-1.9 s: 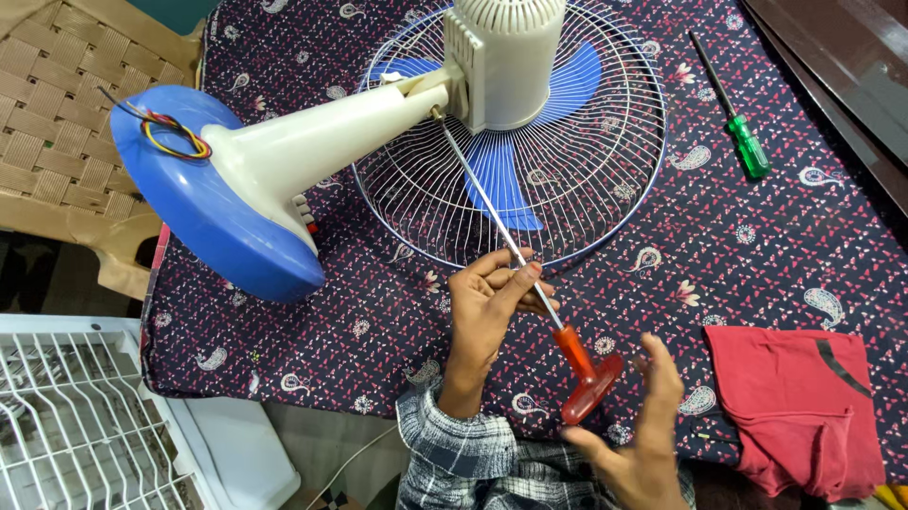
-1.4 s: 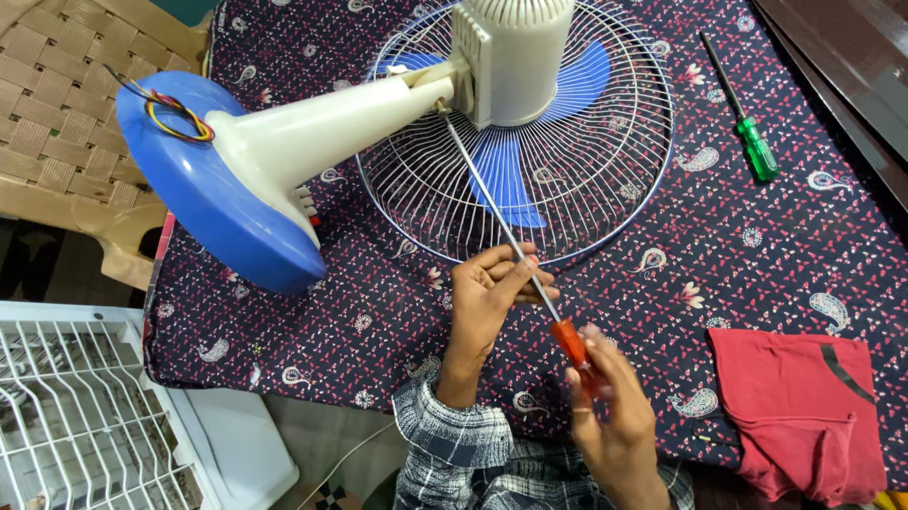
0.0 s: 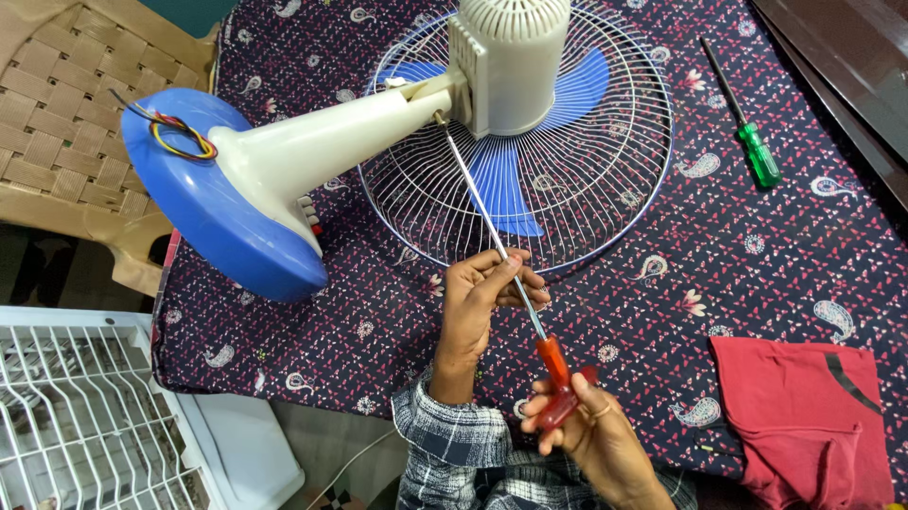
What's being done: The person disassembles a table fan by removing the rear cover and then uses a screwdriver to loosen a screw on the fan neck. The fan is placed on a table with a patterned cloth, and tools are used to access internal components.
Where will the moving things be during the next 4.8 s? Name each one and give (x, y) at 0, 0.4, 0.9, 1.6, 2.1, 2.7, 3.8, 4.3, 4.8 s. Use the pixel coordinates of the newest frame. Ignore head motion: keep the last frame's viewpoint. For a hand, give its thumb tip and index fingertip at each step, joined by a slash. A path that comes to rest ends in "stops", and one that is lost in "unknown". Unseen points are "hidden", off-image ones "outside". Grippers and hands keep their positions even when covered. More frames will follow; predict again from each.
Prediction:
left hand: (513, 259)/(530, 253) (509, 253)/(527, 244) (512, 253)/(529, 246) (511, 249)/(528, 237) (505, 244)/(527, 232) (502, 240)/(521, 228) (505, 223)/(523, 202) (499, 220)/(518, 202) (494, 215)/(516, 202)
right hand: (571, 391)/(548, 374) (566, 409)/(602, 350) (593, 374)/(533, 383) (567, 393)/(560, 366) (613, 391)/(586, 354) (585, 401)/(576, 358) (575, 388)/(600, 336) (583, 379)/(593, 347) (597, 365)/(565, 364)

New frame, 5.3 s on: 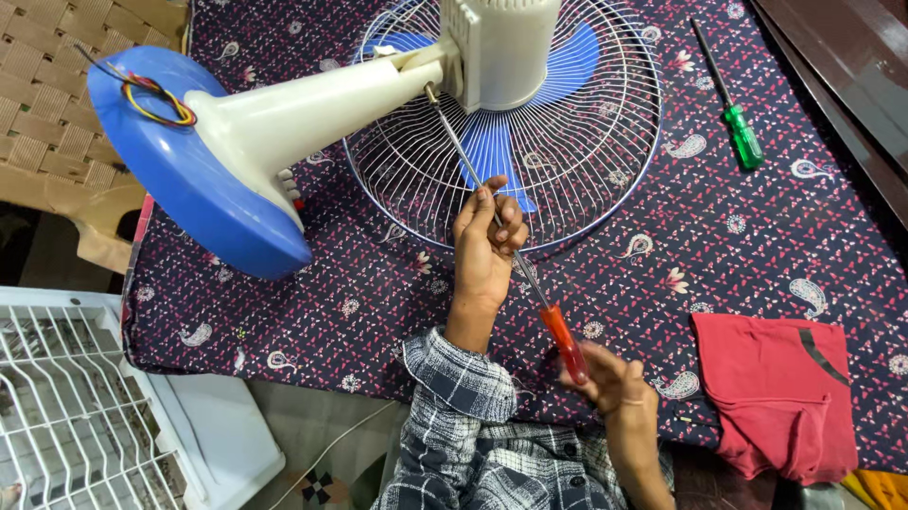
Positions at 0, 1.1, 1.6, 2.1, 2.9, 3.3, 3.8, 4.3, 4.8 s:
red T-handle socket wrench: (524, 266) (516, 272) (522, 270) (535, 266) (527, 266) (529, 273) (537, 269) (545, 258) (534, 272)
left hand: (483, 190)/(507, 183) (479, 189)/(503, 177) (487, 202)/(503, 187) (492, 194)/(515, 179) (483, 188)/(499, 179) (474, 178)/(494, 180) (473, 174)/(500, 168) (469, 174)/(496, 178) (465, 182)/(492, 186)
right hand: (633, 359)/(585, 337) (569, 360)/(574, 335) (596, 362)/(561, 340) (587, 367)/(643, 316) (610, 362)/(578, 349) (557, 389)/(541, 363) (582, 413)/(535, 387) (679, 375)/(610, 310) (652, 329)/(619, 320)

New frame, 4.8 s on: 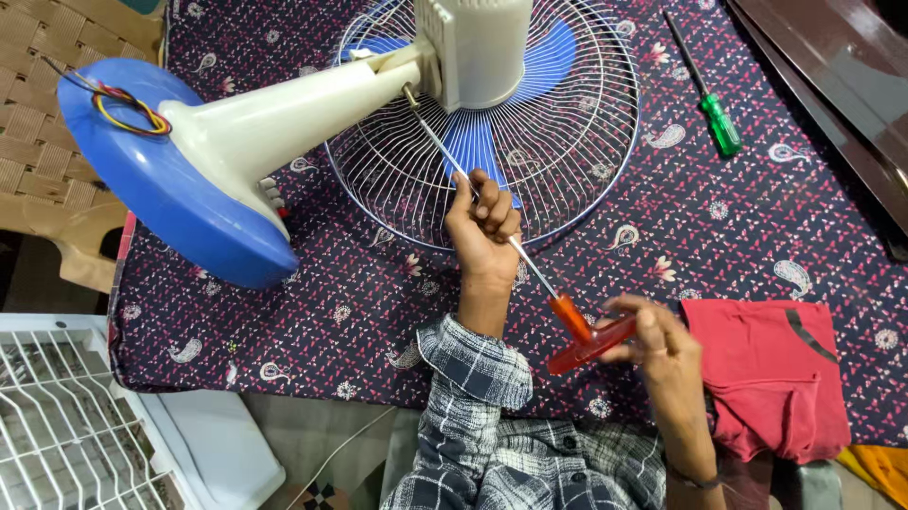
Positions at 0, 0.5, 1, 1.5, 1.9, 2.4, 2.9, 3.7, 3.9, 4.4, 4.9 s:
red T-handle socket wrench: (528, 262) (557, 256) (744, 235) (727, 226) (682, 227) stops
blue and white table fan: (393, 81) (393, 81) (400, 91) (400, 98) (389, 88) (394, 88) (397, 80) stops
left hand: (453, 174)/(481, 177) (473, 175)/(501, 156) (437, 109)/(435, 124) (414, 111)/(430, 112) (404, 142)/(383, 113) (382, 128)/(362, 54) (388, 120)/(370, 47) (385, 117)/(367, 52) (382, 124)/(364, 47) (374, 114)/(360, 22) (379, 121)/(358, 36)
right hand: (648, 312)/(616, 304) (624, 341)/(640, 319) (768, 323)/(790, 313) (734, 310)/(775, 301) (628, 308)/(674, 258) (406, 111)/(426, 129) (414, 101)/(431, 119) (409, 101)/(427, 117) (423, 98)/(399, 125) (410, 106)/(418, 135) (416, 96)/(395, 125)

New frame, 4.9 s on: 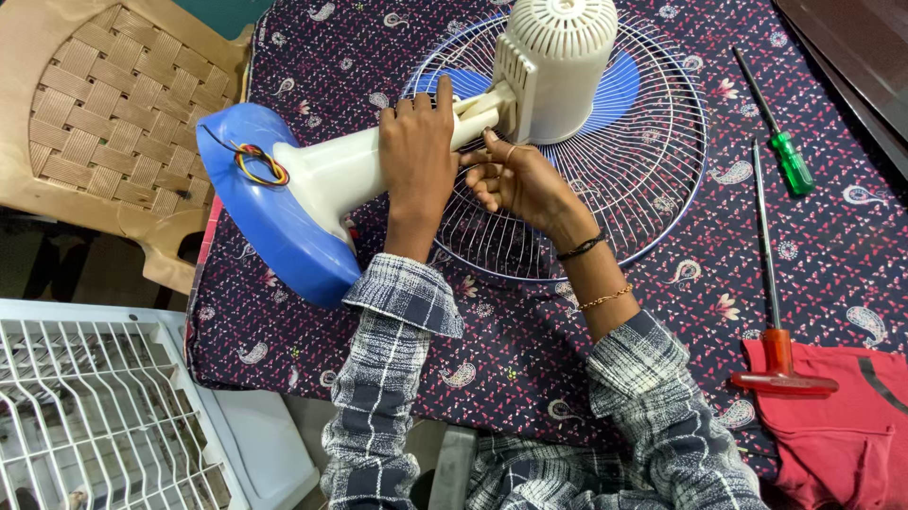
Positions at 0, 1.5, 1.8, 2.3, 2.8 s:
right hand: (491, 134)/(468, 161) (485, 139)/(496, 156) (496, 134)/(470, 161) (485, 144)/(495, 148) (490, 136)/(479, 160)

